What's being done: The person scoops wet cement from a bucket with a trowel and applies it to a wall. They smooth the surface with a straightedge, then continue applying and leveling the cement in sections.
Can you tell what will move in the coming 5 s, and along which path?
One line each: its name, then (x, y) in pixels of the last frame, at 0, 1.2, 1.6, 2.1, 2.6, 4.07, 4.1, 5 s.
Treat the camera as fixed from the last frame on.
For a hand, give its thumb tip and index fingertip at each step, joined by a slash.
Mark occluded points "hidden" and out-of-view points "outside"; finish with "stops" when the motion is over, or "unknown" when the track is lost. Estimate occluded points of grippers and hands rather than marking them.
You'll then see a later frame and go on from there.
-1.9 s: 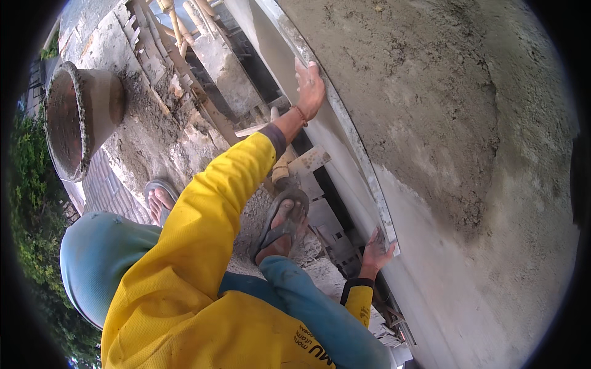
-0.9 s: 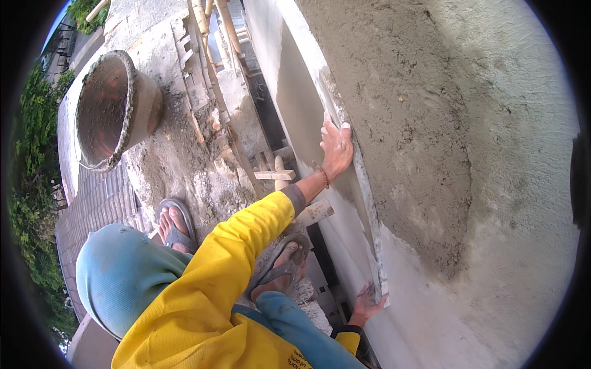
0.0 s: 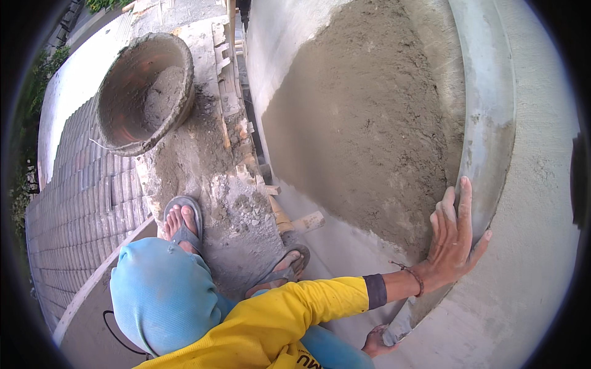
long metal straightedge: (488, 138) (286, 126) (266, 140) (244, 44) (199, 8) hidden hidden hidden
left hand: (482, 222)/(456, 175) (261, 119)/(286, 113) (248, 130)/(265, 134) (235, 56)/(229, 65) (101, 89)/(104, 77) (249, 178)/(235, 183) (251, 179)/(237, 184) (304, 212)/(294, 215)
right hand: (401, 340)/(396, 327) (367, 307)/(361, 298) (352, 300)/(350, 295) (292, 159)/(298, 150) (208, 70)/(228, 68) (287, 362)/(288, 364) (286, 367)/(289, 368) outside

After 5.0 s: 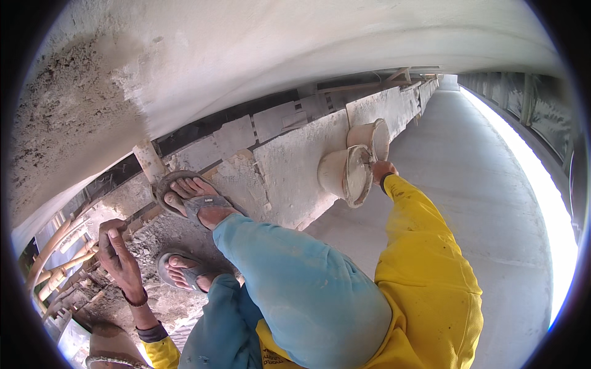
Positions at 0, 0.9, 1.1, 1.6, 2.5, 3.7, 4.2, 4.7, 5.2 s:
wooden-handled trowel: (373, 164) (367, 188) (364, 196) (374, 162) (359, 198) (368, 185) stops
left hand: (110, 229)/(121, 229) (266, 137)/(260, 125) (311, 117)/(304, 110) (341, 154)/(333, 160) (336, 161)/(331, 175) (335, 162)/(328, 174) (333, 164)/(329, 171) stops
right hand: (381, 175)/(380, 171) (370, 193)/(371, 190) (363, 204)/(364, 200) (376, 171)/(373, 161) (355, 209)/(354, 206) (382, 157)/(380, 159) (358, 139)/(354, 142) (389, 142)/(390, 153) (390, 157)/(383, 160)

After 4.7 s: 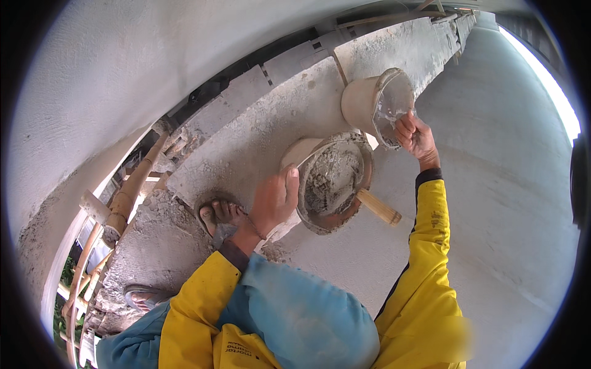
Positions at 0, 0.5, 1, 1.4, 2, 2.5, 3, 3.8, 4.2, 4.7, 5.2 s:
wooden-handled trowel: (364, 196) (364, 196) (364, 196) (364, 196) (358, 197) (391, 154) (378, 196) (350, 213) (371, 209) (366, 195) (362, 164)
left hand: (295, 170)/(296, 176) (297, 169)/(296, 174) (298, 172)/(298, 175) (298, 170)/(299, 172) (303, 166)/(304, 170) (307, 161)/(306, 167) (304, 161)/(305, 171) (303, 165)/(305, 175) (305, 164)/(304, 179) (306, 160)/(307, 171) (309, 158)/(311, 164)
right hand: (410, 111)/(410, 129) (407, 142)/(398, 144) (376, 104)/(370, 106) (397, 94)/(398, 108) (362, 200)/(366, 188) (409, 173)/(408, 163) (395, 212)/(392, 200) (348, 221)/(351, 219) (389, 215)/(391, 219) (385, 209)/(381, 195) (370, 169)/(366, 156)

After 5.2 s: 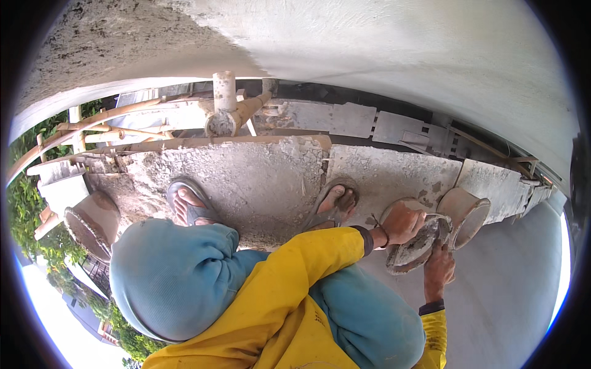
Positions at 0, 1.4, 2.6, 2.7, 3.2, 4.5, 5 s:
wooden-handled trowel: (438, 242) (415, 272) (445, 267) (450, 266) (410, 266) (439, 240) (425, 259)
left hand: (424, 215)/(417, 219) (417, 215)/(409, 222) stops
right hand: (436, 249)/(440, 239) (412, 282)/(409, 286) (440, 285)/(443, 273) (450, 285)/(453, 274) (404, 272)/(408, 266) (434, 256)/(439, 244) (418, 272)/(425, 262)

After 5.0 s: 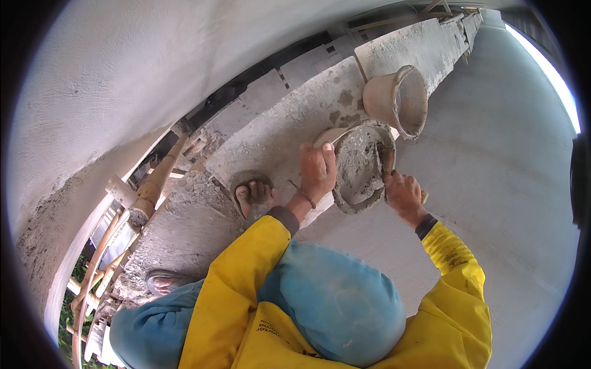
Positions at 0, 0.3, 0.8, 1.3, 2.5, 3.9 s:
wooden-handled trowel: (386, 173) (367, 193) (409, 163) (422, 151) hidden (384, 193)
left hand: (330, 146)/(332, 160) (329, 147)/(332, 158) (331, 146)/(333, 159) (329, 146)/(331, 159) (339, 141)/(340, 140) (331, 148)/(330, 153)
right hand: (396, 186)/(394, 172) (374, 200)/(375, 199) (411, 183)/(410, 170) (428, 171)/(425, 156) (386, 176)/(387, 168) (392, 206)/(391, 202)

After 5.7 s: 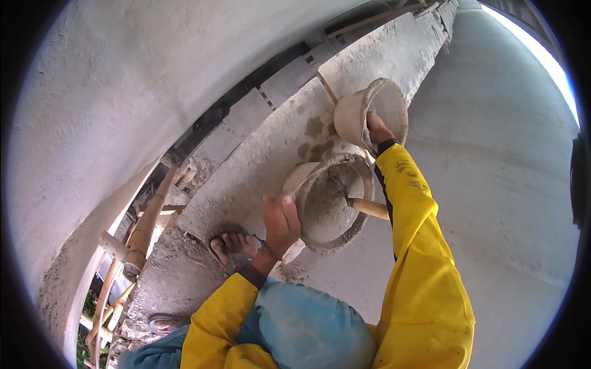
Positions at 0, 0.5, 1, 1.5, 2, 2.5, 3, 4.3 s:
wooden-handled trowel: (354, 203) (354, 203) (364, 202) (345, 227) (385, 200) (377, 212) (374, 213) (358, 232)
left hand: (287, 200)/(293, 199) (290, 192)/(295, 199) (295, 189)/(299, 200) stops
right hand: (359, 108)/(356, 116) (387, 183)/(382, 193) (380, 213)/(384, 201) (347, 230)/(351, 224) (390, 211)/(396, 206) (384, 221)/(391, 217) (379, 222)/(385, 220) (359, 238)/(366, 236)

